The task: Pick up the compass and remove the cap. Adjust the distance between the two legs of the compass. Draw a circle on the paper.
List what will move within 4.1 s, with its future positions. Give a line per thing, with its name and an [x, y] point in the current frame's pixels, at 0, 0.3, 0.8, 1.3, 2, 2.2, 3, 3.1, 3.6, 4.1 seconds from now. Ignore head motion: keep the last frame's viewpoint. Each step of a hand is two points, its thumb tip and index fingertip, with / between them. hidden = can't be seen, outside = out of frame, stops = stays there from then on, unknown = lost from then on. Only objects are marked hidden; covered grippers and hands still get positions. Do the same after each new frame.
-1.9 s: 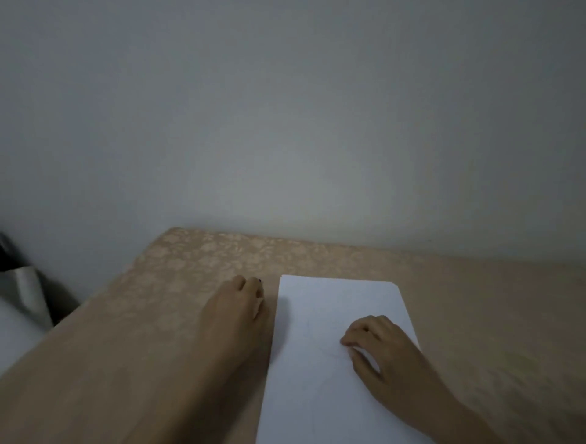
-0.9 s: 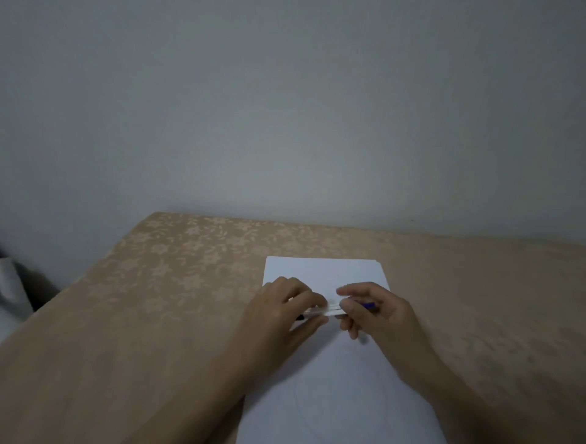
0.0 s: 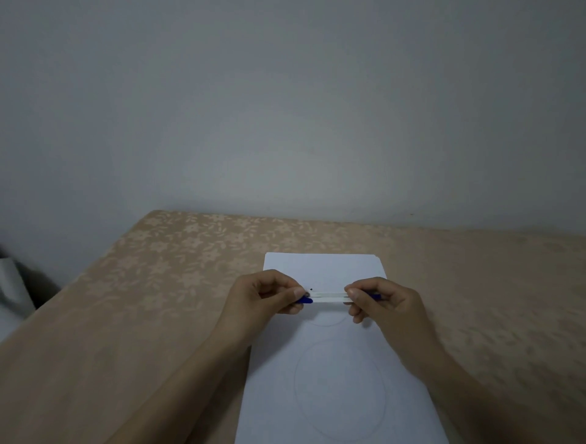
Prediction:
white and blue drawing compass: [341, 297] [338, 296] [372, 280] [368, 289] [331, 308] [333, 309] [336, 302] [336, 303] [336, 304] [372, 281]
small blue compass cap: [304, 299] [300, 299] [245, 290] stops
left hand: [300, 291]/[301, 293] [297, 289]/[299, 291] [243, 276]/[244, 283] [271, 274]/[277, 278] [326, 325]/[328, 325] [324, 324]/[328, 325] [320, 318]/[323, 319] [321, 320]/[324, 320] [322, 321]/[324, 321] [325, 285]/[335, 288]
right hand: [350, 291]/[347, 295] [348, 292]/[345, 295] [383, 275]/[378, 275] [375, 280]/[373, 282] [332, 307]/[334, 305] [334, 306]/[331, 301] [342, 303]/[334, 298] [340, 304]/[333, 299] [340, 304]/[334, 299] [386, 247]/[378, 250]

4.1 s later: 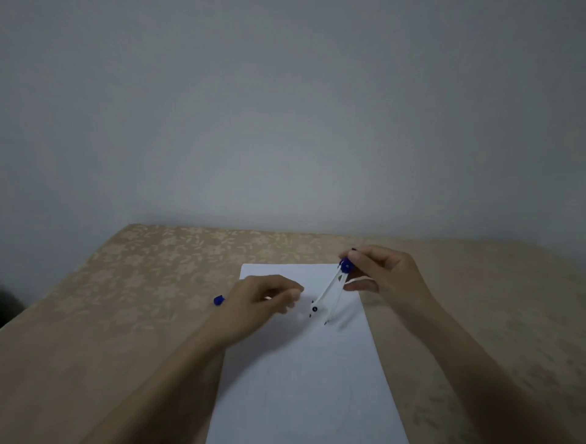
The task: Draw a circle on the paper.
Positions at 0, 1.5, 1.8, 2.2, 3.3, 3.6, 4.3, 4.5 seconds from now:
white and blue drawing compass: [334, 287] [330, 274] [330, 274] [331, 275] [328, 271] [334, 271] [350, 282] [349, 287]
left hand: [295, 293]/[304, 295] [276, 295]/[283, 289] [277, 295]/[285, 288] [276, 297]/[281, 291] [276, 297]/[282, 289] stops
right hand: [349, 255]/[342, 258] [341, 247]/[339, 249] [341, 247]/[338, 249] [338, 249]/[334, 252] [328, 241]/[328, 243] [341, 244]/[338, 252] [361, 262]/[365, 270] [361, 268]/[369, 277]

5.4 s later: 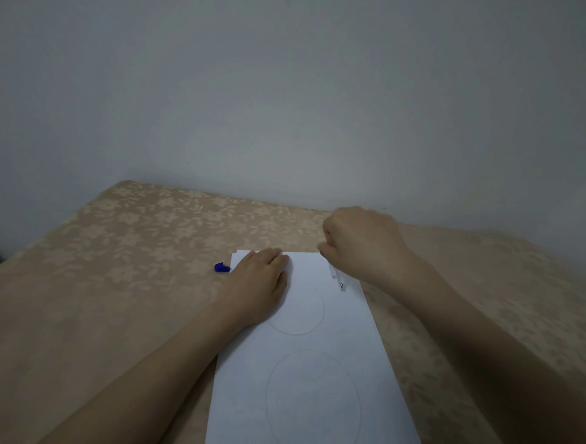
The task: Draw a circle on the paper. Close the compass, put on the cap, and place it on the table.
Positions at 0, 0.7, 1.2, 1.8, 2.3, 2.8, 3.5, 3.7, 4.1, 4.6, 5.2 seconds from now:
white and blue drawing compass: [338, 276] [327, 251] [332, 250] [337, 257] [333, 264] [349, 269] [336, 247] [334, 249] [340, 263] [304, 247] [314, 246]
left hand: [279, 268]/[281, 267] [280, 269]/[278, 274] [280, 269]/[281, 270] [279, 270]/[281, 269] [278, 270]/[280, 269] [279, 268]/[281, 266] [280, 269]/[280, 276] [280, 271]/[278, 276] [304, 256]/[314, 259] [301, 258]/[303, 256] [301, 265]/[305, 263]
right hand: [332, 238]/[344, 245] [330, 213]/[342, 212] [344, 214]/[359, 217] [353, 225]/[373, 236] [335, 239]/[356, 247] [354, 255]/[381, 247] [339, 232]/[330, 223] [337, 239]/[335, 232] [350, 239]/[346, 228] [322, 261]/[318, 257] [318, 270]/[317, 266]

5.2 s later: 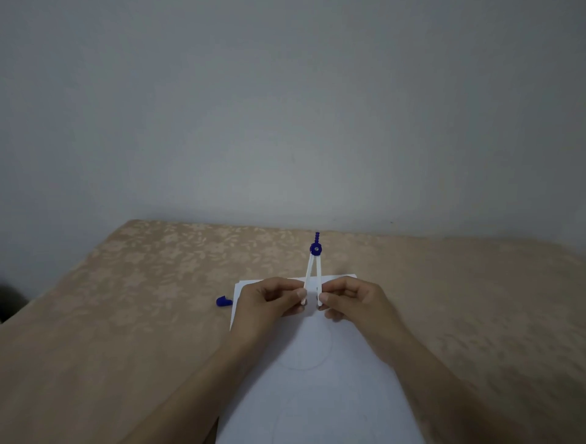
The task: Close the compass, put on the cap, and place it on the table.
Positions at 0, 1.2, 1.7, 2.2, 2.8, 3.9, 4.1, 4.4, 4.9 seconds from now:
white and blue drawing compass: [314, 272] [325, 284] [332, 283] [332, 284] [332, 284] [328, 287] [327, 288] [327, 289] [323, 291]
small blue compass cap: [223, 301] [223, 301] [223, 301] [226, 301] [282, 301] [291, 303] [292, 304] [292, 307] [295, 315]
left hand: [302, 293]/[306, 291] [311, 302]/[319, 297] [217, 290]/[219, 285] [223, 306]/[228, 297] [277, 308]/[280, 299] [287, 301]/[293, 302] [286, 304]/[292, 305] [287, 306]/[293, 308] [292, 313]/[295, 316]
right hand: [321, 297]/[320, 293] [320, 288]/[315, 284] [328, 286]/[322, 292] [328, 288]/[323, 294] [327, 288]/[323, 291] [318, 289]/[317, 289] [316, 289]/[316, 291] [316, 291]/[316, 292] [313, 293]/[314, 295]

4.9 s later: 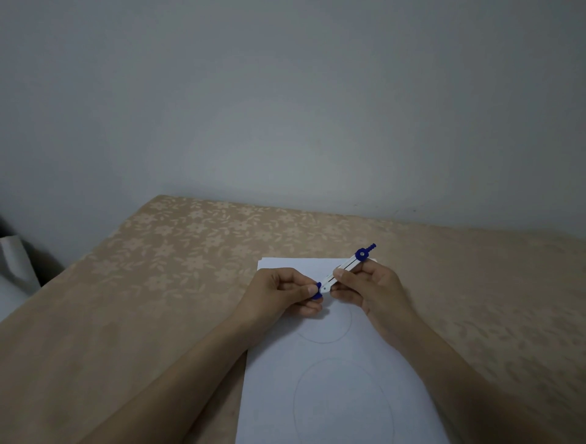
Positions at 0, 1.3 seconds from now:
white and blue drawing compass: [345, 270] [317, 275]
small blue compass cap: [317, 291] [300, 303]
left hand: [315, 289]/[317, 291] [310, 284]/[311, 280]
right hand: [336, 272]/[336, 274] [319, 269]/[305, 276]

